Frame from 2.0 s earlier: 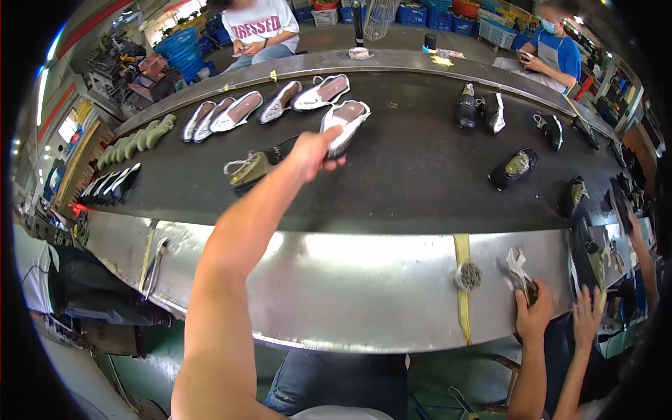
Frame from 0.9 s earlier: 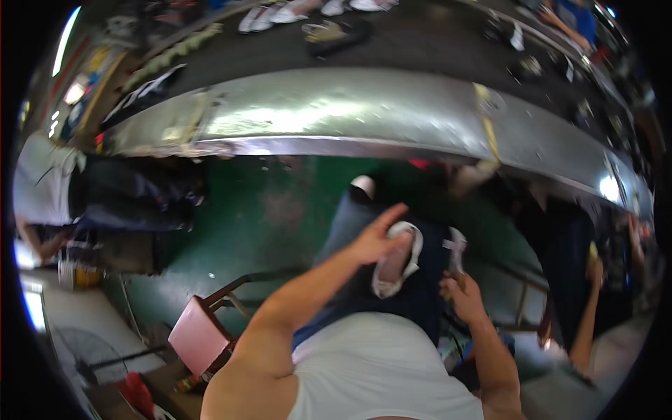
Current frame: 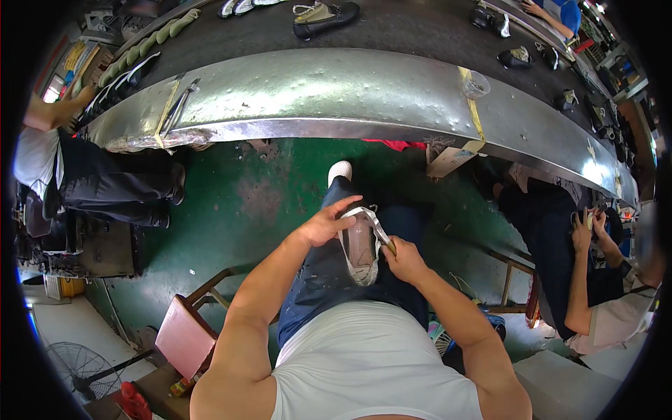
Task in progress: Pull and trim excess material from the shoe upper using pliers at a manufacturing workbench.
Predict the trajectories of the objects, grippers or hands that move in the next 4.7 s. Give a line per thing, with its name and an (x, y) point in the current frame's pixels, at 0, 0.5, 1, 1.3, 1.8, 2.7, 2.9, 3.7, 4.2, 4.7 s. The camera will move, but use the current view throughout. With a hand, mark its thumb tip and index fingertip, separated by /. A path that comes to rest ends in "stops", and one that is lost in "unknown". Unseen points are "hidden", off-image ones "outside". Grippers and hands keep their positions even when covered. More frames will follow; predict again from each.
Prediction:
metal lasting pliers: (382, 235) (388, 247) (427, 260) (425, 250) (406, 259) (377, 269) (383, 270) (398, 236) (385, 254) (381, 276)
black loafer on a last: (360, 245) (364, 249) (371, 232) (373, 232) (375, 250) (370, 244) (370, 244) (379, 246) stops
left hand: (356, 220)/(361, 198) (365, 226)/(370, 205) (374, 258)/(365, 205) (372, 257)/(376, 209) (364, 248)/(364, 238) (347, 238)/(359, 239) (348, 238)/(354, 240) (374, 257)/(380, 235) (364, 264)/(357, 242) (366, 280)/(361, 241)
right hand: (384, 250)/(386, 245) (397, 267)/(400, 258) (421, 277)/(417, 266) (418, 270)/(416, 260) (408, 279)/(409, 272) (383, 286)/(389, 282) (390, 289)/(394, 284) (401, 247)/(409, 251) (391, 271)/(398, 274) (387, 282)/(394, 281)

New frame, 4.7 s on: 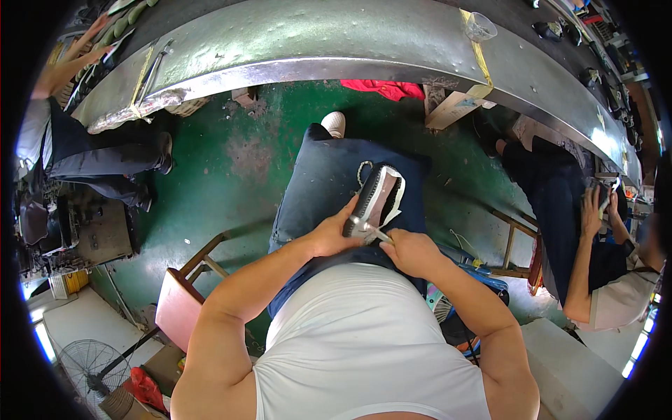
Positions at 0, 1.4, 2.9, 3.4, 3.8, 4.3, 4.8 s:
metal lasting pliers: (378, 234) (398, 205) (388, 211) (403, 178) (405, 199) (404, 234) (398, 243)
left hand: (361, 238)/(356, 195) (363, 203)/(362, 200) (369, 185)/(362, 179) (377, 187)/(359, 182) (381, 194)/(361, 187) (383, 207)/(360, 184) (379, 217)/(351, 181)
right hand: (385, 241)/(392, 239) (402, 230)/(402, 227) (385, 229)/(383, 237) (406, 197)/(410, 209) (411, 218)/(418, 226) (415, 244)/(416, 241) (411, 256)/(420, 258)

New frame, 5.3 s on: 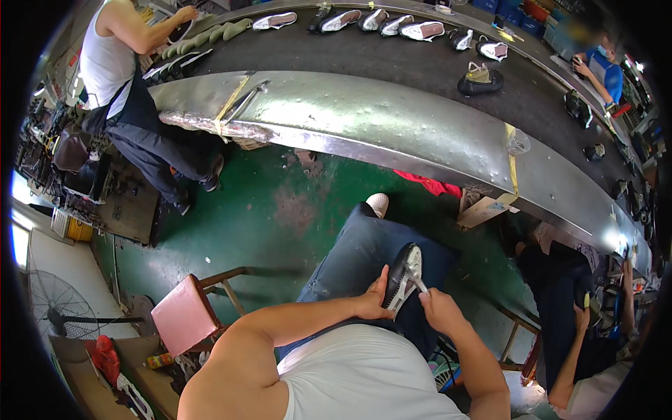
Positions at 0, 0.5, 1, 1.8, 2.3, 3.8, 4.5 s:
metal lasting pliers: (420, 285) (477, 250) (554, 174) (551, 181) (555, 195) (545, 169) (425, 291)
black loafer on a last: (401, 279) (395, 278) (419, 107) (452, 66) stops
black loafer on a last: (374, 19) (374, 19) (374, 19) (374, 19) (374, 19) (337, 102) (386, 268)
black loafer on a last: (340, 20) (340, 20) (340, 20) (340, 20) (356, 23) (307, 76) (315, 87)
left hand: (393, 314)/(383, 264) (407, 260)/(394, 258) (446, 92)/(426, 84) (390, 30)/(382, 29) (362, 23)/(351, 27) (365, 84)/(354, 66) (399, 241)/(401, 229)
right hand: (425, 295)/(429, 301) (478, 264)/(476, 267) (552, 186)/(562, 185) (551, 196)/(562, 193) (555, 209)/(564, 207) (544, 185)/(555, 184) (418, 308)/(417, 308)

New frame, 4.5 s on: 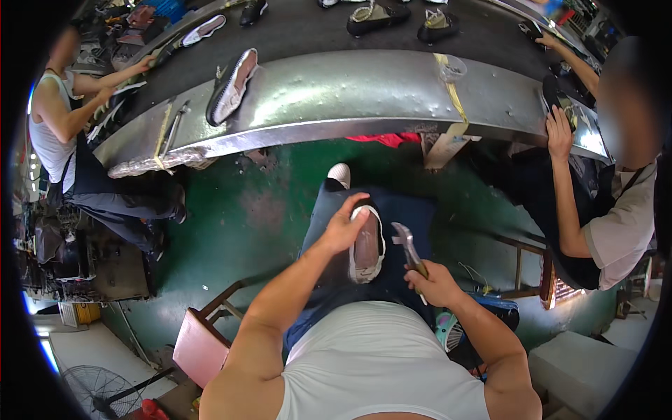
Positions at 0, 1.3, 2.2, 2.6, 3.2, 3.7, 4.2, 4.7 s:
metal lasting pliers: (411, 254) (396, 287) (396, 287) (396, 287) (396, 287) (396, 287) (416, 290) (404, 264)
black loafer on a last: (364, 241) (387, 241) (383, 259) (380, 250) (379, 246) (369, 225) (378, 235) (382, 250)
left hand: (368, 211)/(367, 198) (384, 260)/(378, 210) (370, 222)/(386, 243) (368, 214)/(384, 221) (367, 209)/(382, 216) (377, 246)/(365, 203) (371, 221)/(368, 219) (367, 270)/(380, 246)
right hand: (409, 272)/(409, 272) (404, 233)/(381, 251) (403, 248)/(401, 257) (386, 237)/(378, 229) (378, 266)/(372, 222) (372, 242)/(375, 204) (430, 307)/(426, 283) (412, 281)/(417, 273)

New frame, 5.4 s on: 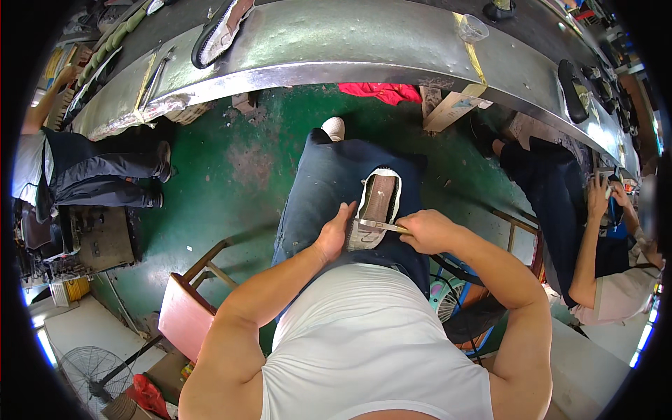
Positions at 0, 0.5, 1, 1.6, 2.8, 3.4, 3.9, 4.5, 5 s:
metal lasting pliers: (384, 226) (392, 221) (410, 223) (403, 203) (421, 210) (399, 219) (392, 222) (397, 206) (408, 207)
left hand: (347, 203)/(364, 204) (350, 201)/(351, 195) (377, 227)/(385, 204) (369, 230)/(378, 204) (376, 198)/(370, 179) (368, 217)/(367, 214) (368, 205)/(361, 188) (371, 212)/(360, 185) (372, 208)/(375, 185)
right hand: (403, 240)/(405, 234) (408, 243)/(407, 227) (425, 233)/(426, 226) (408, 216)/(415, 217) (420, 234)/(421, 235) (413, 240)/(416, 234) (397, 241)/(401, 232) (400, 229)/(402, 231) (409, 217)/(406, 229)

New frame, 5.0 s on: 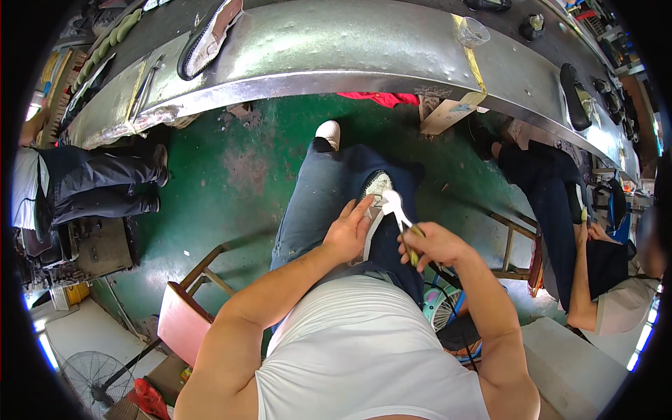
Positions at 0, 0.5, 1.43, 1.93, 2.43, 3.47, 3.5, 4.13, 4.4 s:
metal lasting pliers: (402, 222) (389, 198) (425, 183) (515, 70) (509, 68) (520, 72) (519, 77) (386, 226) (391, 223)
black loafer on a last: (372, 213) (373, 214) (367, 219) (325, 17) outside outside stops
black loafer on a last: (209, 38) (209, 38) (209, 38) (209, 38) (209, 38) (309, 155) (319, 174) (357, 221) (356, 219)
left hand: (366, 220)/(369, 196) (369, 227)/(372, 200) (376, 202)/(356, 184) outside/(331, 6) outside (308, 116)/(310, 76) (324, 142)/(323, 101) (355, 187)/(355, 168) (361, 189)/(365, 169)
right hand: (403, 231)/(401, 242) (394, 207)/(400, 225) (428, 207)/(434, 197) (514, 76)/(526, 75) (510, 79)/(523, 78) (515, 84)/(528, 79) (512, 95)/(524, 89) (381, 246)/(375, 247) (393, 236)/(381, 241)

